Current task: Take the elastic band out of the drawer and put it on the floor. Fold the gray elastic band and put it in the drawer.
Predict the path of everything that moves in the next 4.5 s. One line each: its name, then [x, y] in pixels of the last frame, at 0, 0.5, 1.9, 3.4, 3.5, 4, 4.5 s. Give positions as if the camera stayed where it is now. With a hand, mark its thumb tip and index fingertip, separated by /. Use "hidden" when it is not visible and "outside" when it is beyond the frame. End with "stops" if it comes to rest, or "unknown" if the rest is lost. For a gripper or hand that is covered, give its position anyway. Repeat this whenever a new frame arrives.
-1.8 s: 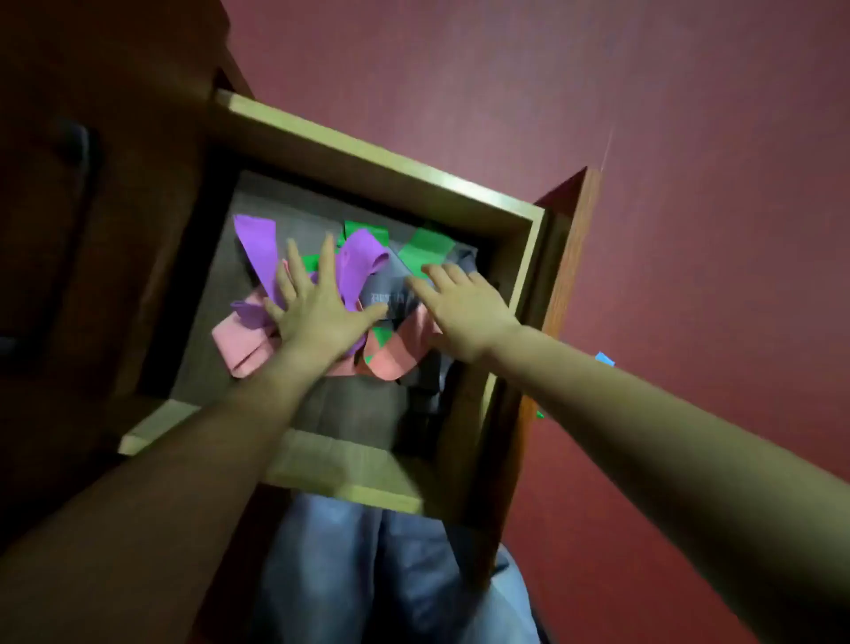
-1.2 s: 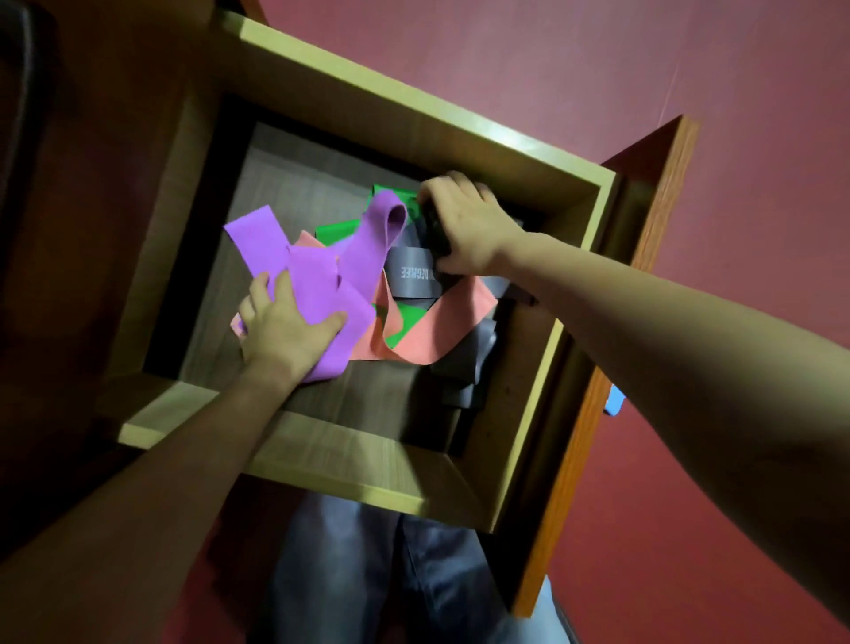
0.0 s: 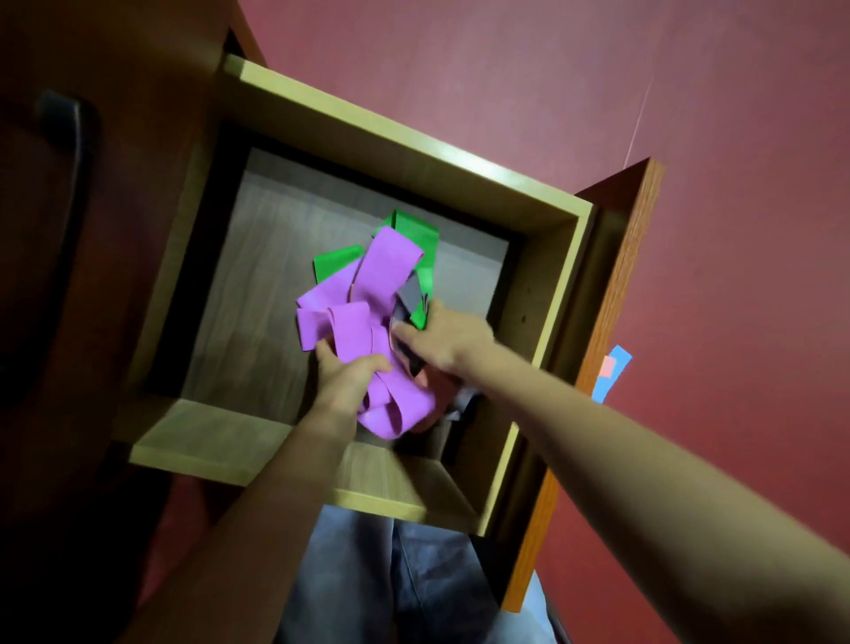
bunch of colorful elastic bands: [379, 325] [372, 346] [849, 553] [570, 388] stops
left hand: [382, 360]/[345, 334] [385, 357]/[369, 335] outside [602, 390]/[585, 345] [584, 388]/[569, 348] [552, 360]/[552, 348] [574, 387]/[582, 374]
right hand: [396, 320]/[425, 315] [365, 365]/[366, 346] outside [721, 460]/[739, 451] [698, 455]/[713, 444] [621, 417]/[624, 404] [579, 401]/[585, 378]

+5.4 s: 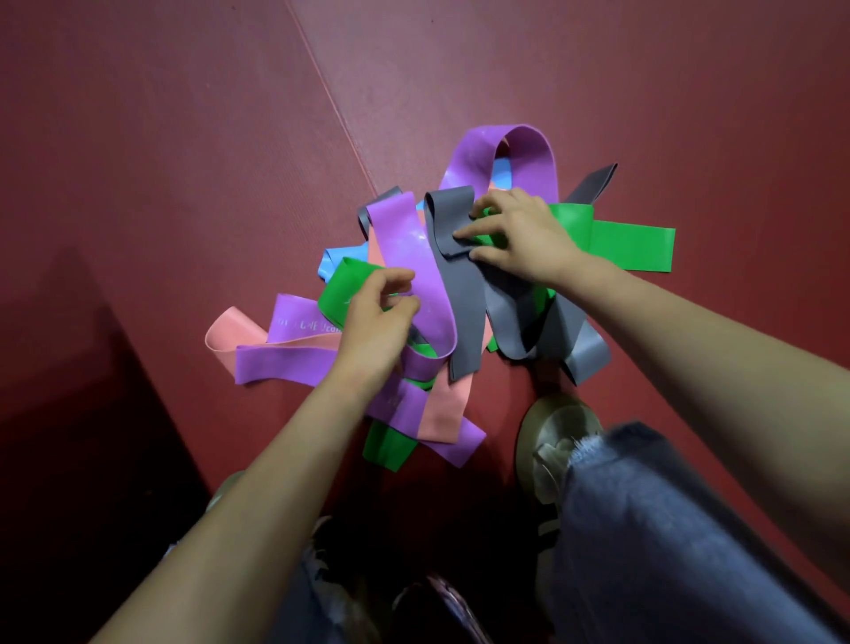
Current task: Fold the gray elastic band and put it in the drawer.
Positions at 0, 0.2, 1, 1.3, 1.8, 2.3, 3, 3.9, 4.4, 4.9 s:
gray elastic band: [458, 279] [455, 270] [430, 284] [428, 314] [426, 318] [415, 402] [420, 296] [428, 293] [442, 299] [444, 310]
gray elastic band: [511, 312] [511, 312] [511, 312] [511, 312] [507, 301] [441, 278] hidden hidden hidden hidden
gray elastic band: [586, 352] [586, 352] [586, 352] [586, 352] [586, 352] [586, 352] [586, 352] [586, 352] [586, 352] [569, 264]
left hand: [411, 297]/[415, 265] [435, 284]/[394, 216] [411, 222]/[433, 232] [424, 243]/[449, 254] [414, 254]/[440, 261] [402, 231]/[447, 246] [388, 222]/[415, 220] [406, 220]/[438, 226] [428, 237]/[455, 242] [431, 251]/[460, 259]
right hand: [469, 249]/[459, 229] [464, 225]/[462, 225] [423, 293]/[405, 334] [479, 302]/[471, 296] [498, 278]/[510, 264] [430, 266]/[445, 254] [421, 325]/[432, 289] [562, 232]/[551, 218] [588, 234]/[594, 290] [561, 255]/[547, 295]

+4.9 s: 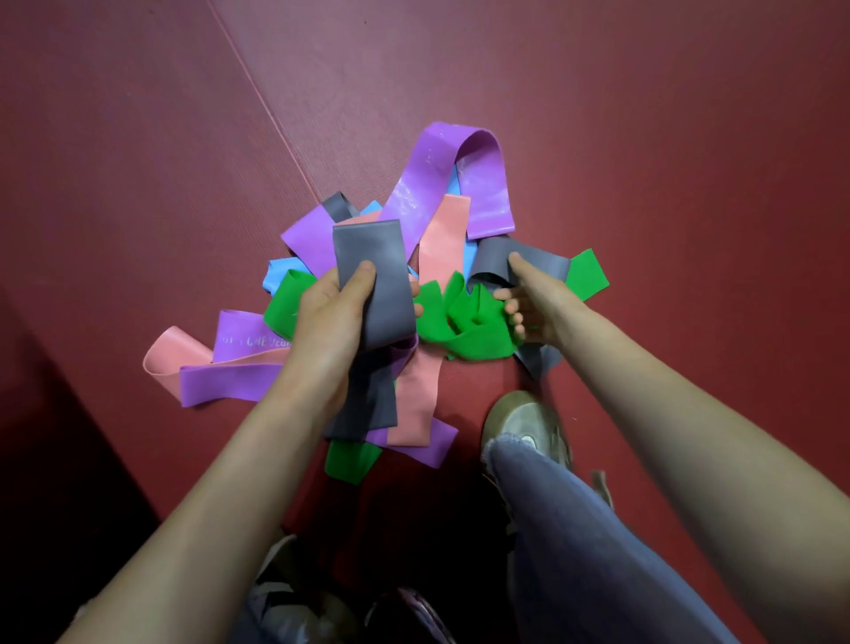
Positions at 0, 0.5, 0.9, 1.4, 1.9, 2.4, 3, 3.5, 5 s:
gray elastic band: [375, 323] [373, 325] [358, 380] [364, 393] [364, 391] [357, 368] [290, 304] [327, 322] [360, 348]
gray elastic band: [518, 263] [514, 208] [355, 279] [355, 276] [348, 282] [304, 275] hidden hidden hidden
gray elastic band: [337, 206] [337, 206] [337, 206] [337, 206] [337, 206] [337, 206] [337, 206] [330, 208] [410, 295]
left hand: [370, 260]/[399, 266] [369, 264]/[399, 270] [351, 255]/[368, 239] [329, 235]/[380, 243] [340, 236]/[375, 232] [248, 228]/[298, 217] [211, 239]/[265, 231] [282, 254]/[311, 253] [362, 292]/[392, 296]
right hand: [510, 254]/[499, 294] [514, 208]/[535, 225] [388, 268]/[394, 250] [378, 273]/[387, 259] [371, 272]/[388, 251] [409, 286]/[398, 284] [402, 332]/[375, 308] [333, 208]/[334, 225] [396, 275]/[389, 271]

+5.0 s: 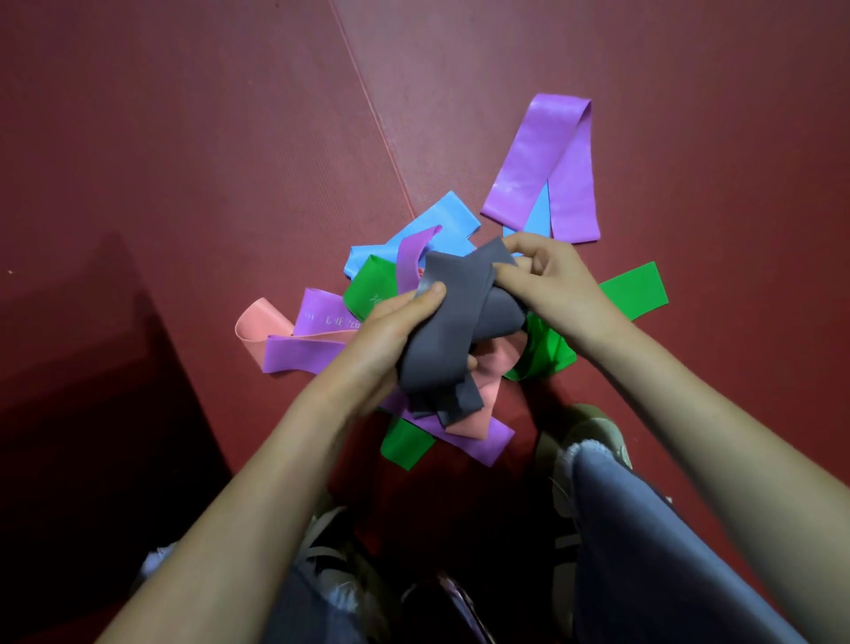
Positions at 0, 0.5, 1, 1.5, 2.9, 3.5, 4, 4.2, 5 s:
gray elastic band: [438, 339] [434, 315] [455, 334] [429, 346] [418, 274] [398, 261] [399, 258] [426, 269] [434, 292]
gray elastic band: [497, 292] [501, 302] [529, 274] [456, 292] hidden hidden hidden hidden hidden
left hand: [448, 285]/[475, 292] [429, 246]/[463, 255] [461, 277]/[485, 288] [435, 239]/[455, 233] [391, 190]/[407, 184] [350, 174]/[374, 174] [336, 189]/[369, 190] [371, 194]/[395, 187] [414, 220]/[430, 215]
right hand: [480, 271]/[476, 266] [473, 310]/[454, 280] [530, 206]/[516, 199] [440, 234]/[452, 226] [429, 209]/[463, 189] [408, 275]/[403, 301] [432, 284]/[433, 274] [451, 295]/[481, 306] [439, 317]/[446, 250]

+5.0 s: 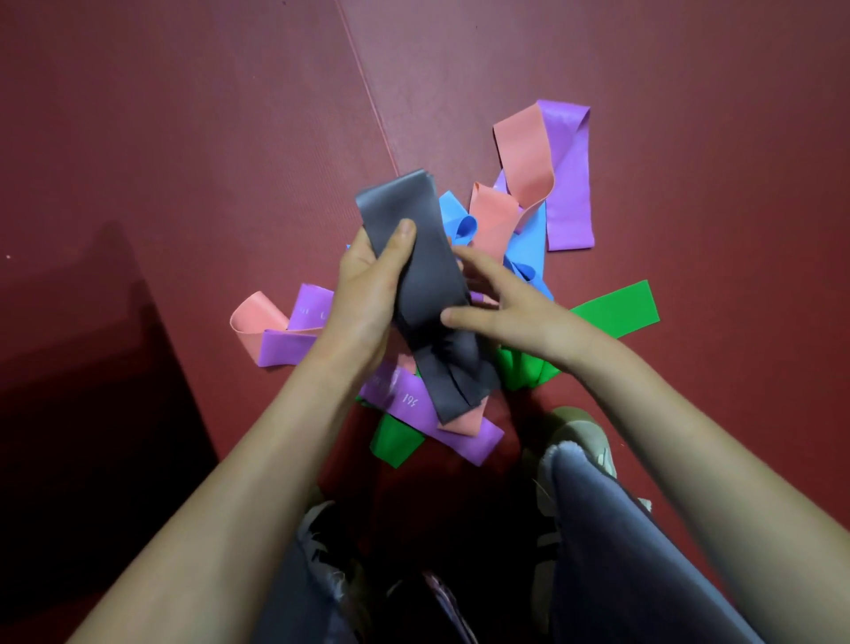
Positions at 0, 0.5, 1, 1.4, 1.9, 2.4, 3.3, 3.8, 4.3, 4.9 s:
gray elastic band: [428, 292] [428, 293] [439, 285] [471, 238] outside hidden hidden hidden hidden hidden
left hand: [410, 221]/[426, 217] [420, 215]/[437, 211] [440, 218]/[452, 203] [473, 213]/[494, 200] [582, 14]/[638, 42] unknown
right hand: [432, 318]/[441, 252] [444, 296]/[427, 220] [458, 238]/[448, 218] [486, 164]/[477, 109] unknown

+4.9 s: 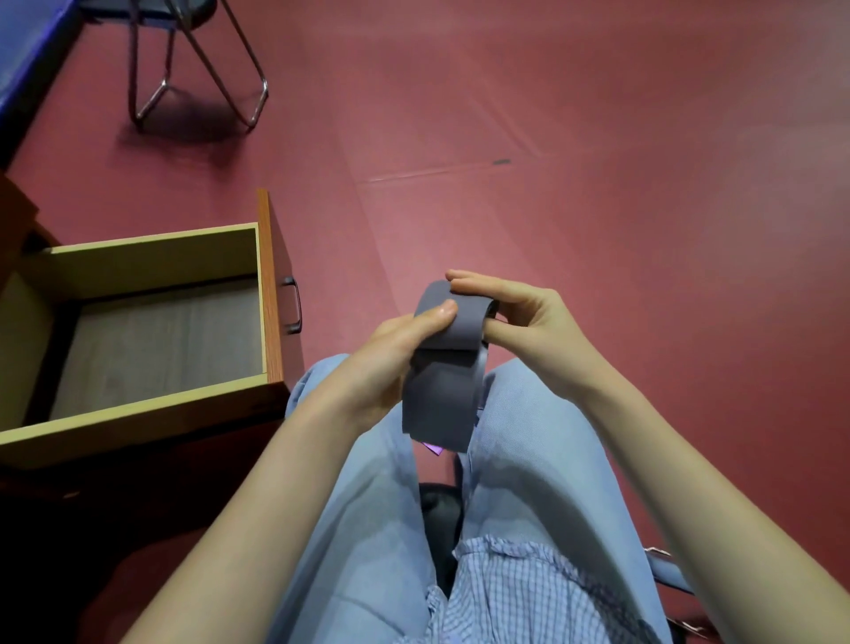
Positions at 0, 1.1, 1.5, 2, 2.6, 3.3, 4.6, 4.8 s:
gray elastic band: [448, 359] [454, 337] [447, 325] [440, 370] [349, 358] [105, 360] [50, 423] [50, 423]
left hand: [458, 309]/[486, 321] [471, 308]/[471, 281] [407, 298]/[460, 325] [433, 303]/[464, 326] [332, 332]/[326, 310] [66, 340]/[75, 337] [100, 370]/[106, 369] [225, 277]/[245, 271]
right hand: [475, 328]/[451, 281] [450, 320]/[435, 293] [447, 321]/[446, 278] [484, 359]/[424, 321] [357, 333]/[324, 348] [105, 344]/[106, 344] [126, 335]/[112, 341] [256, 282]/[236, 279]

